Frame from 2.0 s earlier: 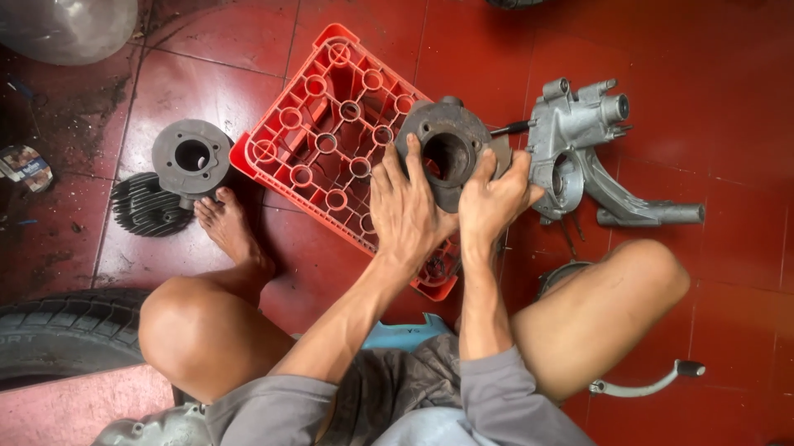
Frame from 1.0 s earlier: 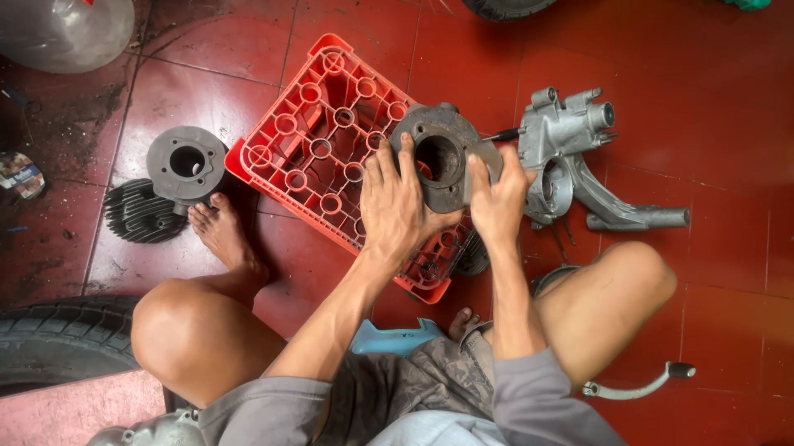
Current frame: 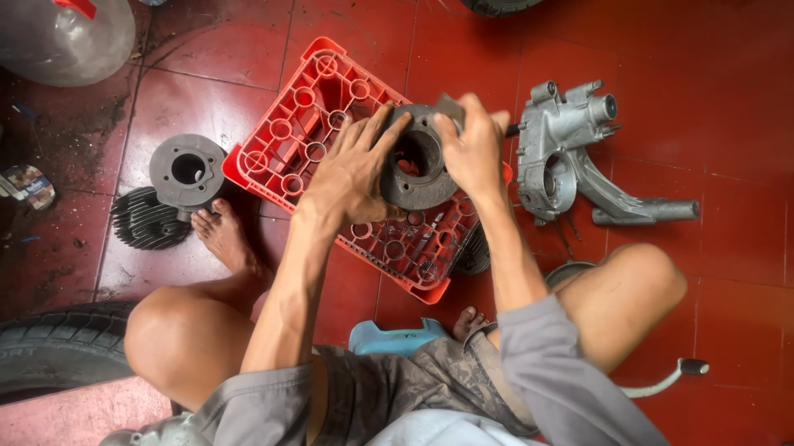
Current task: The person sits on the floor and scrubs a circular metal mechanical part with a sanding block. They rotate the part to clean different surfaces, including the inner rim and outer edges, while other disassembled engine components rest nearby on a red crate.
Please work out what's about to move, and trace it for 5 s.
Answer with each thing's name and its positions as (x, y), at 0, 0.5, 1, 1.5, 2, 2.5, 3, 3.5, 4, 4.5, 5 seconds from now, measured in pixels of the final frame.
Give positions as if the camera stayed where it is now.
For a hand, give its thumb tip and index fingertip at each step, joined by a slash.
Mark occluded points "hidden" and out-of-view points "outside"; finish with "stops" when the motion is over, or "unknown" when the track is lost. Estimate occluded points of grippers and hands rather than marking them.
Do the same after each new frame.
small gray sanding pad: (450, 111) (466, 143) (464, 127) (460, 145) (463, 140) (465, 137) (459, 148) (467, 162) (466, 133) (471, 112) (461, 139)
left hand: (403, 226)/(405, 117) (441, 210)/(424, 181) (400, 228)/(412, 177) (427, 216)/(421, 172) (426, 216)/(420, 179) (426, 217)/(419, 181) (427, 214)/(419, 179) (422, 220)/(421, 181) (441, 213)/(431, 170) (428, 214)/(417, 171) (443, 201)/(423, 169)
right hand: (439, 123)/(448, 122) (450, 147)/(459, 146) (445, 134)/(460, 123) (453, 149)/(456, 144) (449, 144)/(460, 140) (448, 145)/(451, 133) (453, 148)/(444, 140) (469, 161)/(456, 152) (452, 134)/(446, 123) (450, 125)/(450, 115) (448, 140)/(452, 136)

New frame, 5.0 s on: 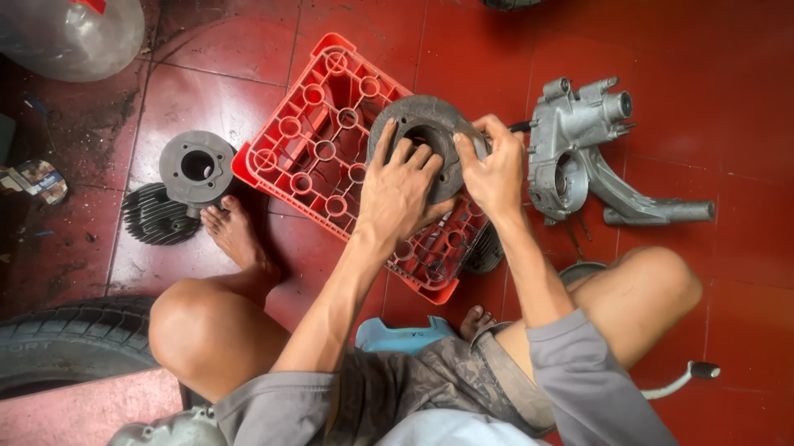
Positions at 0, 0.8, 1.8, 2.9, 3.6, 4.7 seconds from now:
small gray sanding pad: (473, 139) (473, 149) (472, 140) (441, 114) (389, 103) (482, 200)
left hand: (453, 202)/(433, 170) (452, 200)/(434, 168) (451, 203)/(434, 171) (446, 210)/(429, 172) (446, 211)/(429, 173) (449, 218)/(425, 174)
right hand: (459, 140)/(463, 136) (460, 149)/(462, 132) (461, 140)/(459, 123) (430, 115)/(422, 103) (376, 109)/(371, 98) (464, 192)/(464, 183)

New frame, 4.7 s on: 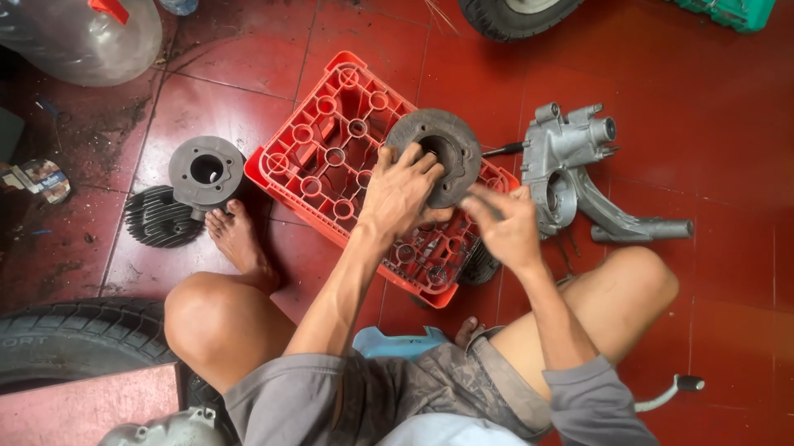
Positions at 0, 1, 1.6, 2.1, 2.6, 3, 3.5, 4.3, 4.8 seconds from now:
small gray sanding pad: (484, 206) (496, 190) (444, 202) (418, 212) (417, 213) (411, 224) (469, 199) (464, 208) (482, 184)
left hand: (453, 222)/(432, 181) (424, 226)/(403, 107) (429, 223)/(397, 105) (438, 229)/(377, 124) (440, 208)/(377, 125) (436, 210)/(379, 128) (465, 211)/(449, 134) (457, 210)/(433, 179) (463, 211)/(434, 179)
right hand: (467, 198)/(467, 190) (464, 190)/(465, 192) (425, 202)/(424, 199) (403, 204)/(405, 195) (410, 203)/(402, 197) (409, 204)/(410, 190) (455, 189)/(462, 186) (457, 194)/(451, 191) (467, 171)/(475, 169)

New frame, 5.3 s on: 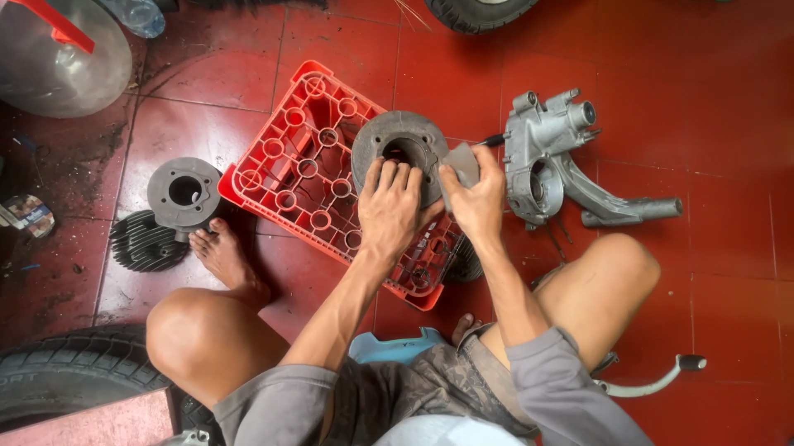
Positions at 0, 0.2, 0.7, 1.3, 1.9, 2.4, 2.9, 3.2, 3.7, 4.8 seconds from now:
small gray sanding pad: (460, 165) (459, 172) (461, 177) (450, 124) (438, 121) (439, 125) (437, 122) (462, 148) (458, 154) (428, 110)
left hand: (445, 202)/(414, 182) (443, 206)/(414, 182) (445, 204)/(416, 183) (448, 196)/(414, 182) (445, 200)/(412, 181) (439, 205)/(406, 179) (437, 208)/(403, 183) (434, 206)/(402, 183) (420, 219)/(412, 182) (422, 217)/(412, 182)
right hand: (445, 171)/(456, 154) (442, 172)/(447, 164) (443, 171)/(447, 164) (428, 124)/(433, 117) (417, 124)/(421, 117) (416, 123)/(423, 123) (412, 124)/(415, 120) (438, 143)/(440, 134) (439, 148)/(438, 141) (403, 119)/(409, 102)

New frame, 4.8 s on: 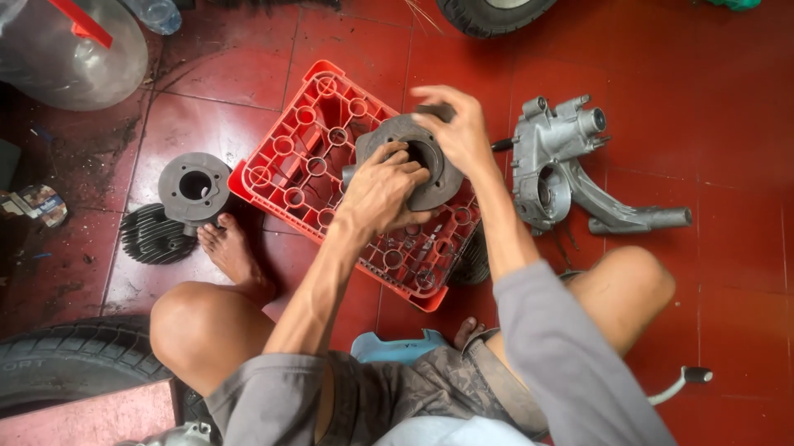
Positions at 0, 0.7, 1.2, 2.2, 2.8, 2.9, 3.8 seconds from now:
small gray sanding pad: (435, 113) (458, 139) (457, 132) (434, 122) (396, 127) (383, 136) (469, 117)
left hand: (427, 219)/(418, 184) (443, 224)/(429, 187) (429, 224)/(418, 191) (423, 231)/(419, 197) (425, 230)/(418, 196) (425, 226)/(419, 193) (426, 221)/(407, 160)
right hand: (409, 121)/(416, 104) (430, 141)/(438, 122) (420, 144)/(427, 130) (413, 143)/(411, 131) (392, 142)/(383, 127) (380, 147)/(374, 135) (446, 123)/(446, 119)

